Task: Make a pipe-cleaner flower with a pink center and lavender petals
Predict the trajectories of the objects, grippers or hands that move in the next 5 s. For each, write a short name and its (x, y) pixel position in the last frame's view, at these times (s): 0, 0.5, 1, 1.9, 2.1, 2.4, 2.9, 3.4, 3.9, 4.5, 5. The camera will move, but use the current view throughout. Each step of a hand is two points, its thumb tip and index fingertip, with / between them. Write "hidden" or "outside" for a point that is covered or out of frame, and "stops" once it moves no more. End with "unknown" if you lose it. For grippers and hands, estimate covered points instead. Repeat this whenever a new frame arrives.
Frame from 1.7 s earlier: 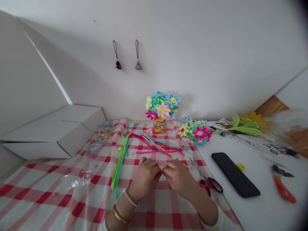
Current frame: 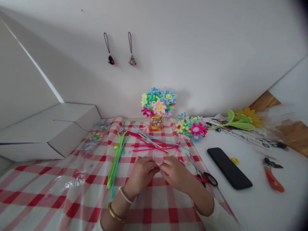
left hand: (160, 169)/(160, 172) (158, 164)/(158, 165) (159, 167)/(159, 171) (157, 167)/(156, 168) (157, 165)/(155, 163) (157, 166)/(156, 167) (159, 165)/(158, 164) (157, 168)/(158, 171) (158, 164)/(156, 162) (158, 166)/(157, 169) (157, 167)/(159, 167)
right hand: (162, 170)/(162, 174) (162, 165)/(160, 169) (160, 168)/(160, 172) (162, 166)/(159, 169) (160, 167)/(161, 174) (160, 167)/(159, 171) (163, 164)/(160, 167) (159, 167)/(157, 169) (161, 163)/(158, 164) (161, 165)/(158, 165) (161, 167)/(159, 170)

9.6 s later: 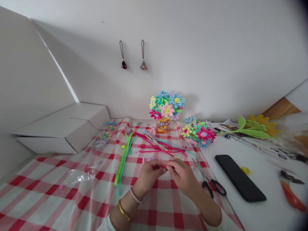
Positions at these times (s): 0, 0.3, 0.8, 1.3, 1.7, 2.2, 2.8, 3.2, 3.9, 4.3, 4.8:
left hand: (166, 169)/(166, 168) (165, 171)/(164, 175) (165, 167)/(163, 167) (163, 171)/(163, 174) (166, 167)/(162, 167) (164, 172)/(164, 176) (169, 170)/(165, 170) (164, 171)/(165, 173) (166, 168)/(164, 166) (164, 167)/(164, 169) (168, 176)/(167, 174)
right hand: (168, 167)/(166, 169) (167, 170)/(165, 172) (169, 166)/(167, 169) (167, 170)/(165, 171) (168, 166)/(166, 167) (167, 171)/(166, 174) (169, 166)/(167, 169) (168, 169)/(165, 170) (169, 169)/(168, 171) (171, 171)/(171, 175) (170, 173)/(170, 177)

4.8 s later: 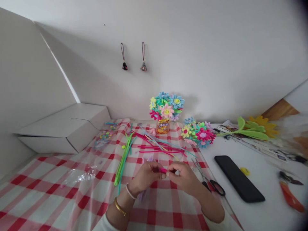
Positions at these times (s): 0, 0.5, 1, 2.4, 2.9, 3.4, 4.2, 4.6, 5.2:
pink pipe cleaner: (164, 171) (164, 173) (165, 166) (165, 177) (164, 168) (165, 171) (165, 166) (164, 163) (162, 163)
left hand: (167, 176)/(167, 174) (162, 174)/(165, 177) (164, 164)/(163, 165) (165, 176)/(165, 177) (163, 166)/(163, 167) (165, 170)/(166, 168) (165, 166)/(165, 167) (164, 164)/(164, 163) (163, 163)/(162, 164)
right hand: (170, 173)/(169, 177) (168, 173)/(164, 176) (166, 168)/(168, 173) (169, 175)/(167, 180) (167, 167)/(166, 170) (169, 170)/(168, 175) (166, 168)/(166, 172) (165, 165)/(166, 169) (186, 157)/(184, 158)

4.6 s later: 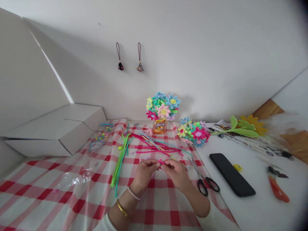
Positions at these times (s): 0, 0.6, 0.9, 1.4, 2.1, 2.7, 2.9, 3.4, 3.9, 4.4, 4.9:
pink pipe cleaner: (161, 163) (160, 162) (162, 166) (167, 171) (164, 171) (161, 168) (161, 168) (160, 167) (164, 171) stops
red lighter: hidden (181, 170) (181, 170) (181, 170) (181, 170) (181, 163) (183, 158) (178, 159) (180, 163) (176, 163) (175, 163)
translucent glue stick: hidden hidden hidden (179, 156) (168, 162) (166, 161) (165, 161) (165, 159) (169, 163) stops
left hand: (162, 164)/(161, 163) (160, 162)/(159, 163) (162, 164)/(160, 165) (166, 169)/(167, 170) (164, 169)/(164, 170) (159, 166)/(160, 169) (160, 166)/(161, 169) (159, 165)/(160, 169) (164, 169)/(164, 170) stops
right hand: (162, 165)/(163, 169) (183, 155)/(180, 157) (187, 164)/(187, 167) (179, 160)/(179, 162) (173, 163)/(171, 158) (180, 166)/(181, 165) (182, 156)/(180, 160) (180, 153)/(174, 157) (178, 152)/(178, 163) (177, 155)/(179, 157) (176, 155)/(178, 158)

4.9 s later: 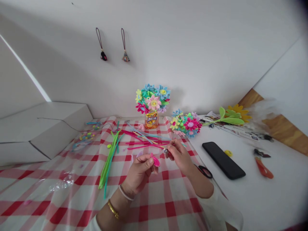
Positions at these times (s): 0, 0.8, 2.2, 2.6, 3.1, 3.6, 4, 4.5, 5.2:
pink pipe cleaner: (156, 162) (155, 162) (156, 161) (153, 160) (157, 163) (156, 164) (156, 165) (158, 167) (158, 167)
red lighter: (168, 153) (168, 153) (167, 152) (170, 162) (168, 163) (165, 163) stops
right hand: (168, 145)/(170, 148) (168, 145)/(171, 150) (168, 144)/(170, 150) (161, 155)/(161, 156) (162, 151)/(161, 155) (168, 157)/(164, 154) (166, 160)/(161, 156) (167, 158)/(163, 154) (168, 159)/(164, 155)

